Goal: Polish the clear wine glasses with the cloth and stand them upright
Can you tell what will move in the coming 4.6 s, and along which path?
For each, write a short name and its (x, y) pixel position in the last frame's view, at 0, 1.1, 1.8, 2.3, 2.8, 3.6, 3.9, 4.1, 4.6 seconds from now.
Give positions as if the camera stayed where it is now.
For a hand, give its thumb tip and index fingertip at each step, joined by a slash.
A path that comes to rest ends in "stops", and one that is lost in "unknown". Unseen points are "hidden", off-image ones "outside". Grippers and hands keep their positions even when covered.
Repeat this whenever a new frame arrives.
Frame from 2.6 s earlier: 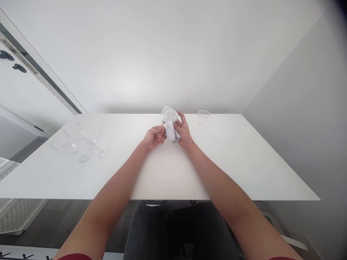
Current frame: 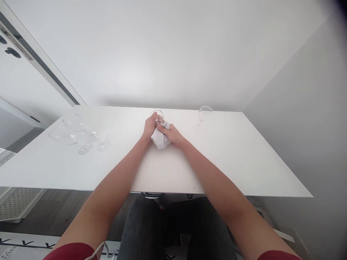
white cloth: (160, 137) (172, 131) (170, 130) (170, 131) (171, 123) (162, 138) (173, 145) (206, 154) (216, 139)
clear wine glass: (159, 121) (159, 121) (158, 123) (157, 122) (156, 119) (161, 120) (172, 125) (211, 130) (226, 120)
left hand: (156, 110)/(161, 118) (165, 127)/(160, 115) (162, 133)/(156, 118) (161, 135)/(156, 119) (162, 128)/(157, 114) (169, 123)/(163, 112) (169, 125)/(166, 111) (161, 117)/(164, 124) (171, 129)/(158, 136)
right hand: (156, 125)/(157, 130) (174, 116)/(171, 123) (170, 119)/(168, 123) (168, 121)/(166, 126) (169, 123)/(169, 124) (164, 139)/(162, 133) (175, 148)/(174, 139) (204, 153)/(200, 144) (217, 140)/(214, 132)

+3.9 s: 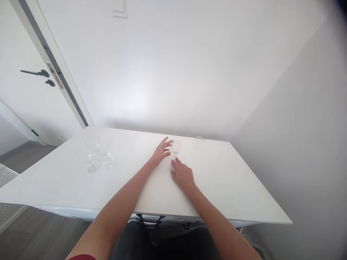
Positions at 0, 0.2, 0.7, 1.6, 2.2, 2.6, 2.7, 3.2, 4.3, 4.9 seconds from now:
white cloth: (173, 168) (203, 178) (211, 164) (212, 170) (206, 182) (190, 172) (185, 163) (163, 163) (163, 167) (183, 160)
clear wine glass: (176, 150) (205, 156) (215, 148) stops
clear wine glass: hidden hidden hidden hidden (103, 156) (152, 160) (157, 161) (157, 160) (154, 165) (161, 164)
left hand: (172, 150)/(170, 137) (166, 142)/(167, 148) (174, 153)/(162, 158) (115, 173)/(116, 176) (102, 158)/(114, 152) (156, 159)/(155, 153) (162, 162)/(160, 154) (162, 163)/(160, 155) (158, 159)/(157, 162) (151, 155)/(158, 159)
right hand: (176, 170)/(174, 162) (201, 176)/(198, 168) (212, 165)/(209, 158) (212, 170)/(213, 168) (208, 189)/(204, 181) (191, 171)/(190, 167) (185, 162)/(186, 159) (162, 166)/(166, 151) (163, 169)/(161, 161) (185, 156)/(183, 155)

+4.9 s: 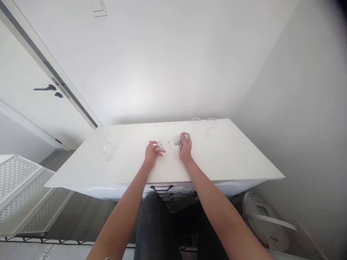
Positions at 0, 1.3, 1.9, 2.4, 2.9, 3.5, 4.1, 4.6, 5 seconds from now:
white cloth: (179, 140) hidden hidden (179, 136) (170, 140) (174, 142) (170, 141) (168, 136) (171, 140)
clear wine glass: (161, 147) (165, 152) (166, 151) (162, 145) (166, 144) (170, 144) (167, 143) (163, 140) (167, 143)
left hand: (151, 141)/(159, 144) (167, 153)/(170, 145) (167, 150)/(168, 142) (163, 145)/(165, 143) (166, 151)/(164, 143) (167, 151)/(166, 143) (166, 150)/(165, 146) (161, 146)/(156, 150) (166, 149)/(160, 152)

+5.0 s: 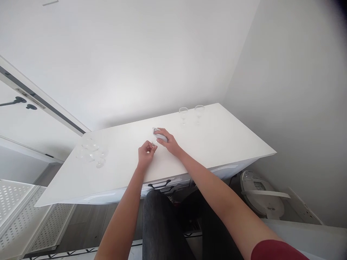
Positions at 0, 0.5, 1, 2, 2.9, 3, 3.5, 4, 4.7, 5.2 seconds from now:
white cloth: (160, 136) (152, 138) (153, 146) (163, 136) (163, 139) (165, 143) (164, 143) (157, 150) (165, 154) (207, 140)
clear wine glass: (156, 139) (151, 140) (147, 143) (147, 140) (149, 140) (150, 141) (149, 142) (141, 142) (154, 139) (205, 126)
left hand: (157, 146)/(151, 150) (154, 144)/(150, 148) (157, 147)/(147, 139) (148, 143)/(140, 135) (152, 145)/(146, 136) (152, 144)/(147, 137) (153, 145)/(147, 138) (148, 141)/(139, 136) (148, 141)/(141, 134) (142, 140)/(149, 143)
right hand: (158, 139)/(155, 134) (157, 137)/(150, 133) (154, 146)/(150, 145) (164, 130)/(164, 131) (160, 133)/(162, 137) (161, 131)/(161, 137) (162, 130)/(161, 137) (154, 151)/(151, 150) (164, 154)/(159, 149) (208, 140)/(204, 135)

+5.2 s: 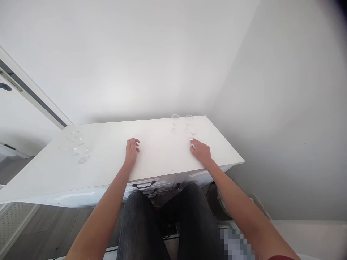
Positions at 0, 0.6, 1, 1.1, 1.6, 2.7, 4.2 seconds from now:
white cloth: (192, 146) (193, 146) (193, 148) (193, 149) (192, 148) (150, 130) (149, 130)
clear wine glass: (74, 152) (74, 152) (74, 152) (73, 151) (106, 152) (132, 143) (144, 128)
left hand: (132, 138)/(139, 142) (103, 156)/(104, 160) (55, 161)/(72, 156) (56, 158)/(74, 153) (100, 151)/(106, 147) (139, 139)/(134, 133) (149, 130)/(148, 124)
right hand: (193, 146)/(190, 141) (194, 146)/(192, 143) (193, 147)/(192, 147) (192, 148)/(191, 148) (190, 147)/(191, 149) (153, 126)/(155, 127) (152, 124)/(151, 121)

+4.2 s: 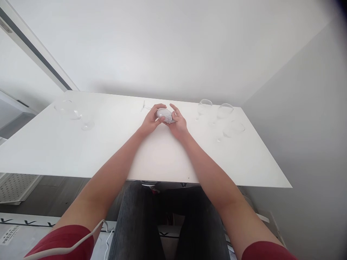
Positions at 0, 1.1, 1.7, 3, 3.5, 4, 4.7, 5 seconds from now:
white cloth: (165, 116) (169, 113) (175, 113) (176, 110) (173, 108) (169, 110) (162, 116) (162, 118)
clear wine glass: (159, 113) (164, 112) (169, 113) (172, 112) (171, 111) (167, 105) (156, 110) (156, 111)
left hand: (166, 117)/(166, 107) (166, 114)/(164, 108) (165, 114)/(163, 110) (169, 116)/(164, 126) (167, 114)/(164, 124) (165, 111)/(165, 117) (159, 106)/(161, 106) (158, 105)/(161, 105)
right hand: (172, 109)/(169, 103) (178, 108)/(174, 101) (182, 108)/(180, 102) (188, 104)/(175, 103) (178, 104)/(167, 106) (167, 108)/(166, 108) (159, 113)/(162, 117) (159, 113)/(161, 117)

